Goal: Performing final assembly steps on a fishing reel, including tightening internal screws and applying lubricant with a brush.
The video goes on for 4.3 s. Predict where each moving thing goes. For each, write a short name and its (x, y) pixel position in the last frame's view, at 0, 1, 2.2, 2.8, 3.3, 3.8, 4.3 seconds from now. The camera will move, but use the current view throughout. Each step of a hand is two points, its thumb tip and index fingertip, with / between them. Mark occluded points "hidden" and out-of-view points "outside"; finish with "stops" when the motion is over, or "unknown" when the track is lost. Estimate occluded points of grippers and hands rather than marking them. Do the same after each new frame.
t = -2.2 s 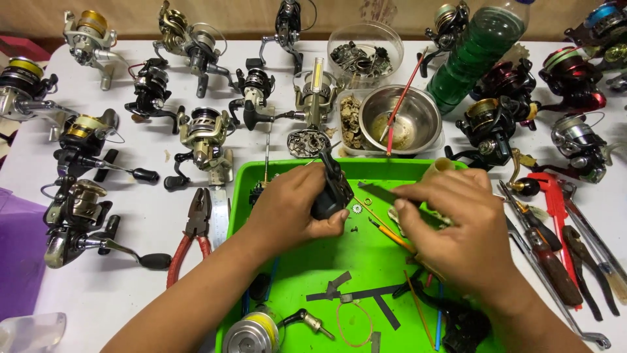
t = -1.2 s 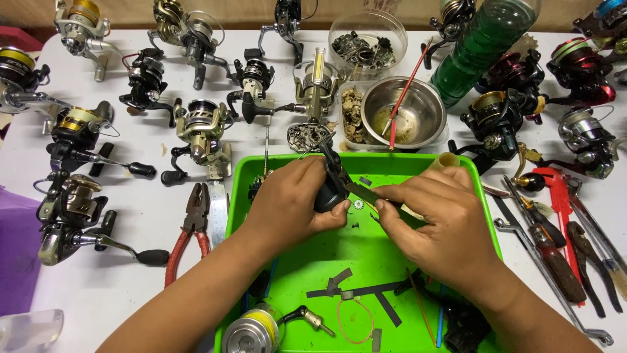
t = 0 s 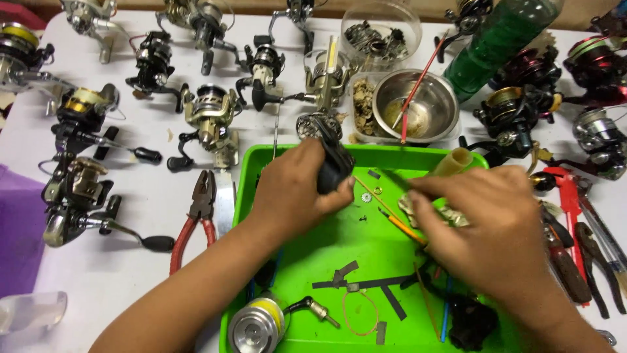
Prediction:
black fishing reel rotor: (333, 163) (303, 155) (352, 185) stops
utility knife blade: (402, 182) (300, 253) (314, 262) stops
left hand: (350, 181)/(320, 166) (319, 173)/(324, 143) (365, 203)/(344, 167) (374, 212)/(342, 184) (373, 216)/(345, 180) (367, 206)/(346, 175) (367, 207)/(347, 171)
right hand: (411, 198)/(411, 191) (293, 269)/(306, 266) (368, 198)/(366, 169) (374, 201)/(379, 173) (375, 204)/(380, 180) (368, 201)/(374, 172) (367, 200)/(372, 172)

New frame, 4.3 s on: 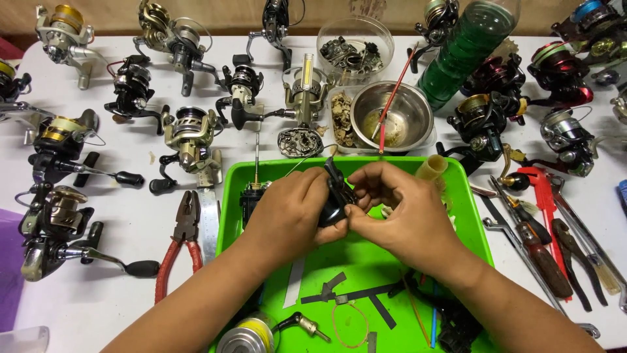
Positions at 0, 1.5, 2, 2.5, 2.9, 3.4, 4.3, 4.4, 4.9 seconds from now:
black fishing reel rotor: (334, 197) (330, 191) (317, 182) (318, 183) (316, 181) (300, 169) (305, 168) (306, 168) (338, 92)
small black plastic rotor cover: (351, 197) (349, 189) (370, 184) (368, 186) (366, 185) (381, 192) (346, 271) stops
left hand: (349, 218)/(327, 184) (346, 207)/(319, 190) (337, 208)/(338, 169) (336, 212)/(339, 172) (333, 210)/(336, 170) (321, 188)/(310, 157) (322, 193)/(313, 164) (323, 194)/(321, 156) (366, 132)/(363, 80)
right hand: (348, 211)/(350, 184) (350, 203)/(356, 171) (380, 193)/(364, 166) (379, 191)/(361, 173) (379, 190)/(351, 172) (382, 188)/(360, 174) (379, 226)/(379, 219) (383, 212)/(383, 202) (441, 90)/(433, 81)

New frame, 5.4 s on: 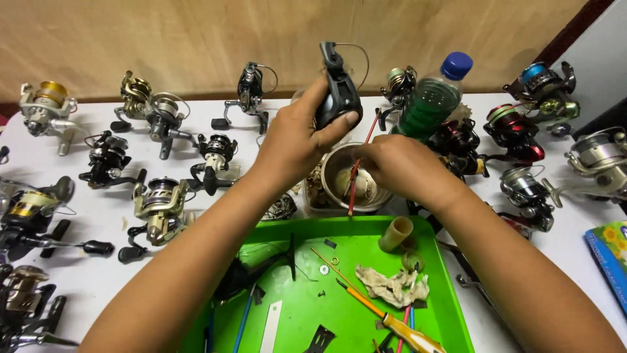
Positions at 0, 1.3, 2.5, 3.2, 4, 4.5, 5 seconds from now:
black fishing reel rotor: (338, 96) (346, 140) (347, 146) (346, 147) (345, 146) (349, 146) (352, 144)
red-handled flat brush: (353, 190) (420, 138) (416, 138) (406, 146) (410, 133) (416, 150) (410, 158)
left hand: (353, 117)/(345, 92) (351, 163)/(341, 129) (356, 174)/(342, 136) (355, 176)/(341, 137) (355, 173)/(338, 135) (356, 170)/(341, 135) (356, 167)/(342, 134)
right hand: (368, 165)/(352, 161) (429, 143)/(425, 138) (412, 142)/(412, 136) (402, 149)/(403, 144) (402, 137)/(404, 131) (413, 154)/(411, 149) (405, 166)/(407, 157)

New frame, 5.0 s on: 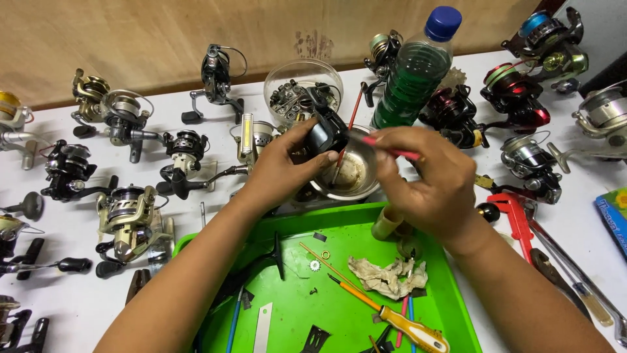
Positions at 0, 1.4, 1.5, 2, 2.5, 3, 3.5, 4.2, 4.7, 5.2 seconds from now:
black fishing reel rotor: (327, 130) (324, 132) (325, 132) (325, 131) (327, 134) (329, 139) (335, 142) stops
red-handled flat brush: (382, 146) (398, 124) (388, 129) (384, 128) (388, 125) (386, 129) (386, 122) (376, 134) (375, 135) (385, 132)
left hand: (334, 157)/(317, 120) (330, 155)/(315, 119) (330, 155)/(316, 120) (331, 153)/(317, 119) (334, 161)/(320, 122) (334, 165)/(323, 128) (337, 169)/(329, 130) stops
right hand: (380, 154)/(382, 143) (404, 123)/(401, 122) (389, 131)/(388, 126) (393, 129)/(389, 126) (387, 125)/(386, 120) (388, 131)/(386, 129) (387, 125)/(385, 119) (379, 139)/(373, 135) (379, 138)/(375, 132) (385, 133)/(382, 130)

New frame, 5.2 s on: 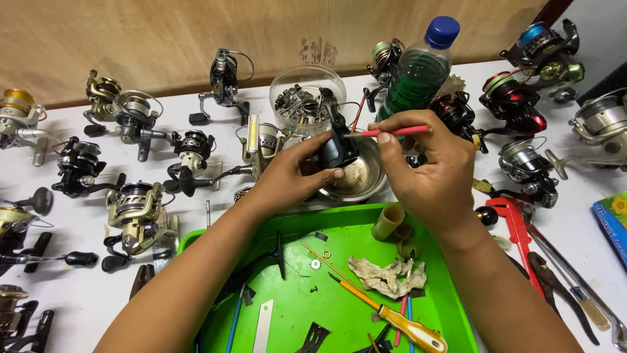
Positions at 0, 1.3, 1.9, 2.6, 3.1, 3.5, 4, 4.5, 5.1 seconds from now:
black fishing reel rotor: (337, 146) (331, 140) (333, 139) (333, 140) (326, 131) (326, 132) (326, 132) (328, 132) (331, 138)
red-handled flat brush: (386, 132) (386, 145) (390, 140) (385, 135) (366, 160) (358, 168) (359, 156) (367, 151) (387, 129)
left hand: (338, 173)/(333, 134) (335, 161)/(328, 130) (335, 162)/(327, 128) (338, 166)/(328, 129) (326, 156)/(315, 120) (329, 155)/(317, 119) (328, 154)/(316, 119) (329, 155)/(317, 120) (336, 165)/(327, 126)
right hand: (386, 134)/(384, 131) (386, 147)/(382, 144) (392, 138)/(388, 136) (390, 134)/(389, 135) (365, 164)/(366, 158) (355, 176)/(347, 166) (358, 164)/(359, 161) (366, 162)/(364, 153) (382, 125)/(387, 127)

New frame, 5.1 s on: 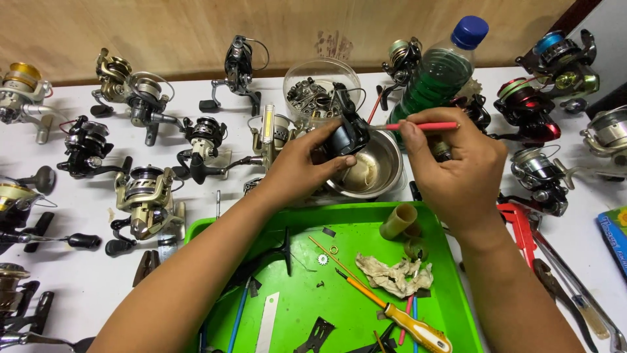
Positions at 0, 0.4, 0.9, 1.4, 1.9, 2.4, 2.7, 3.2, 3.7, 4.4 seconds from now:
red-handled flat brush: (411, 126) (414, 130) (416, 131) (410, 127) (409, 132) (408, 139) (405, 145) (414, 142) (419, 134) (430, 126)
right hand: (407, 122)/(411, 124) (411, 125)/(413, 132) (413, 126)/(416, 132) (406, 126)/(407, 125) (406, 129)/(406, 132) (407, 135)/(407, 138) (404, 142)/(403, 144) (410, 139)/(411, 139) (421, 129)/(421, 130) (428, 119)/(435, 118)

